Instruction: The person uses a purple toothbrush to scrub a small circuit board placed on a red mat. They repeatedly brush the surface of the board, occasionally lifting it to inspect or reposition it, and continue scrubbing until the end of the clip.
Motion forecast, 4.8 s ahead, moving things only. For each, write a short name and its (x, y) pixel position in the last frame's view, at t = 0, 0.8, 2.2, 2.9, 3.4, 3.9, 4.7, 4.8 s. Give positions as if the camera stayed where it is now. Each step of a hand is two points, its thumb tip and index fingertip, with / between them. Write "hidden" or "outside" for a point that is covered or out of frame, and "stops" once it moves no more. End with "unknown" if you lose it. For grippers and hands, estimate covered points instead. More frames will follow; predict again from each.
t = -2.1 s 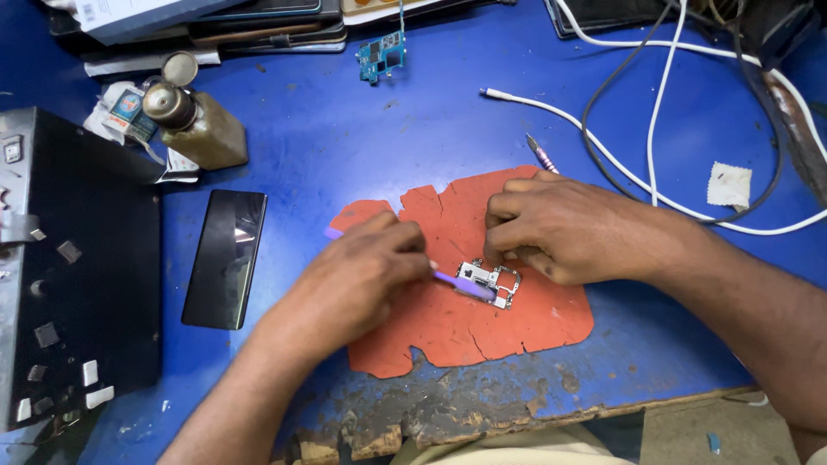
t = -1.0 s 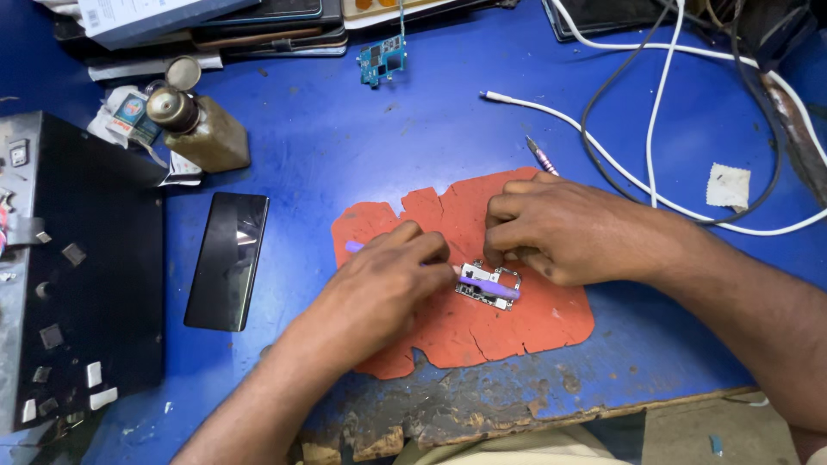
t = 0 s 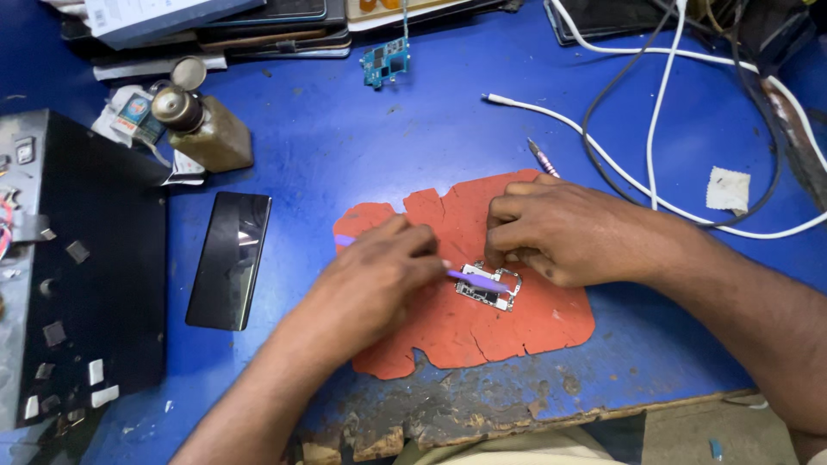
purple toothbrush: (451, 273) (454, 270) (460, 280) (466, 286) (434, 270) (447, 280) (456, 282) (442, 279)
left hand: (416, 287)/(446, 271) (418, 281)/(442, 269) (407, 291)/(437, 278) (415, 303)/(442, 286) (391, 284)/(424, 275) (397, 290)/(431, 276) (408, 284)/(437, 276) (401, 288)/(430, 280)

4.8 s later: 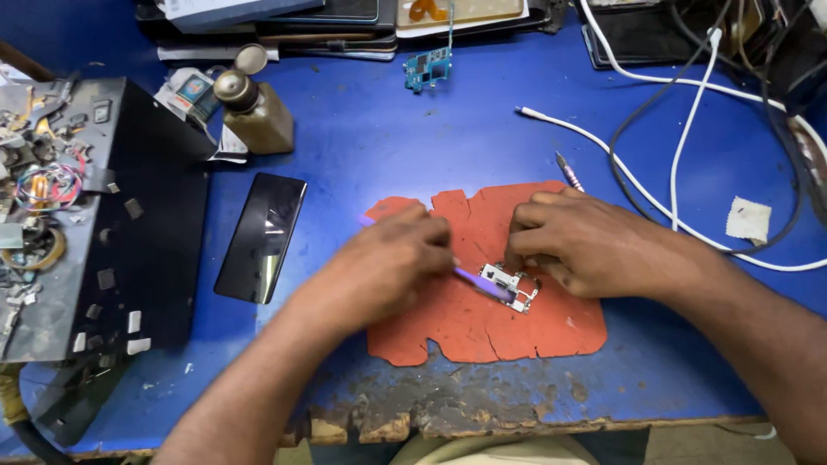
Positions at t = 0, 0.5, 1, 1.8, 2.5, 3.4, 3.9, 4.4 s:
purple toothbrush: (460, 273) (480, 285) (475, 274) (479, 275) (468, 272) (459, 265) (467, 268) (478, 275)

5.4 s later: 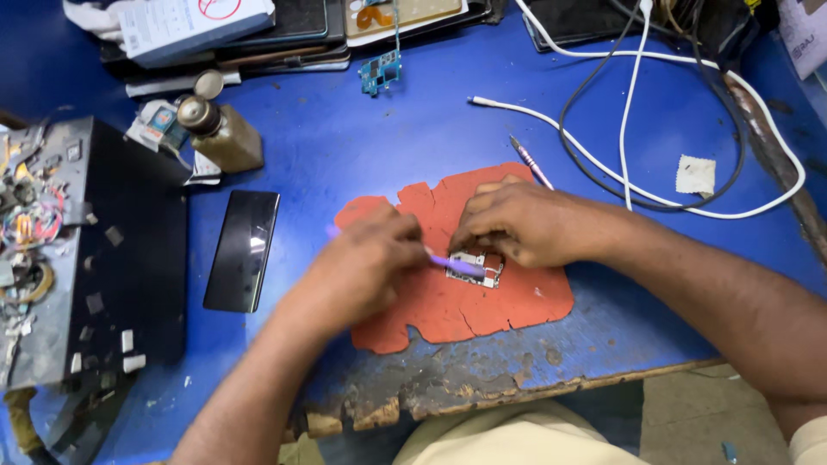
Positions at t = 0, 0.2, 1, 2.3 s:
purple toothbrush: (433, 258) (429, 263) (425, 237) (492, 245)
left hand: (392, 276)/(430, 261) (388, 278)/(426, 264) (419, 244)/(415, 218) (452, 291)/(436, 250)
right hand: (494, 244)/(455, 250) (494, 246)/(453, 248) (479, 227)/(460, 209) (519, 247)/(510, 239)

